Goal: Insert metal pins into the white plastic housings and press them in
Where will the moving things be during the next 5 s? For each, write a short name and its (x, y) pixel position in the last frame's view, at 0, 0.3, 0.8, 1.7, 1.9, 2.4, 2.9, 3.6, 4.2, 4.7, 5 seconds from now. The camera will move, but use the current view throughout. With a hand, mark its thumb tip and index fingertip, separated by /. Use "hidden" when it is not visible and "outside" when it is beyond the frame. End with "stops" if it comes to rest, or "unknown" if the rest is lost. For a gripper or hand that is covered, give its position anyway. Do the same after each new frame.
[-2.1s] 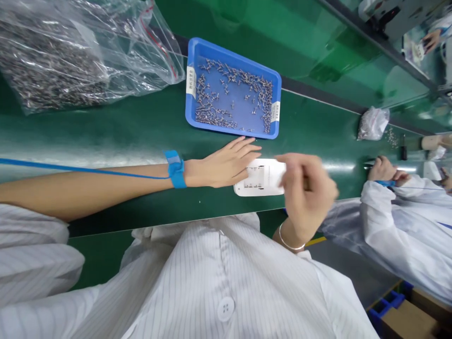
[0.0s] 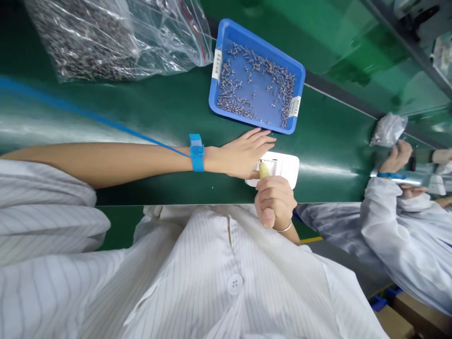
white plastic housing: (274, 169) (279, 172) (384, 55) hidden hidden hidden hidden hidden hidden hidden hidden
yellow-handled pressing tool: (264, 171) (309, 172) (309, 154) (309, 136) (310, 136) (302, 134) hidden hidden hidden hidden (297, 144)
left hand: (263, 172)/(273, 144) (276, 176)/(288, 144) (293, 123)/(321, 19) (242, 187)/(262, 186) (249, 192)/(267, 177) (250, 191)/(267, 177) (256, 185)/(268, 169) (258, 132)/(242, 156) (261, 127)/(247, 144) (259, 125)/(242, 145) (260, 127)/(243, 146)
right hand: (255, 202)/(263, 205) (315, 203)/(297, 203) (276, 112)/(270, 106) (277, 110)/(272, 110) (277, 109)/(272, 108) (269, 97)/(267, 92) (271, 107)/(266, 107) (261, 144)/(251, 140) (255, 136)/(256, 136) (255, 135)/(252, 133) (255, 137)/(251, 137)

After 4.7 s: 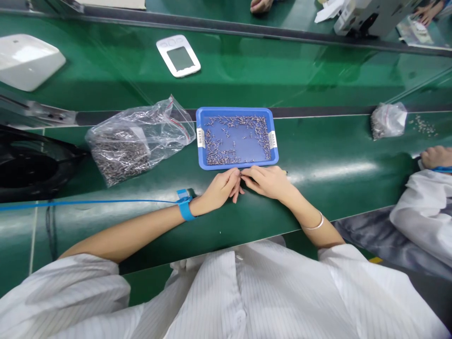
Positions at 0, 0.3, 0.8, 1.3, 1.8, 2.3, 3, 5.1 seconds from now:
white plastic housing: hidden hidden hidden hidden (382, 163) (382, 163) (295, 198) (257, 210)
yellow-handled pressing tool: hidden (285, 171) (282, 171) (282, 170) hidden hidden hidden (260, 220)
left hand: (242, 171)/(235, 189) (243, 172)/(236, 189) (244, 173)/(237, 188) (243, 173)/(238, 189) (244, 174)/(239, 187) (247, 182)/(246, 192) (260, 211)/(265, 185) (255, 204)/(266, 181)
right hand: (243, 178)/(243, 174) (245, 178)/(244, 177) (244, 178)/(244, 176) (246, 179)/(244, 177) (247, 182)/(242, 179) (281, 177)/(278, 172) (285, 204)/(284, 196) (305, 214)/(271, 230)

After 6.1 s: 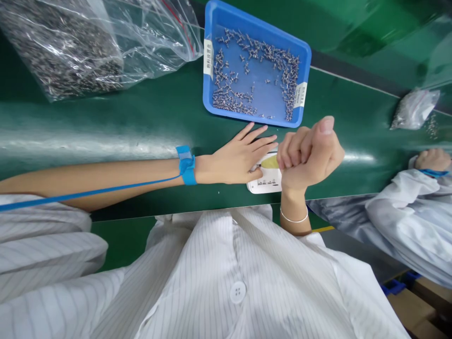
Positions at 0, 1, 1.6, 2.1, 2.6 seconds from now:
white plastic housing: (270, 173) (286, 175) (208, 30) outside hidden
yellow-handled pressing tool: (270, 162) hidden (316, 138) (312, 138) (307, 151)
left hand: (262, 169)/(276, 147) (280, 193)/(300, 154) unknown
right hand: (282, 139)/(257, 153) (312, 135)/(309, 161) (278, 115)/(265, 117) (277, 105)/(272, 109) (269, 115)/(269, 120)

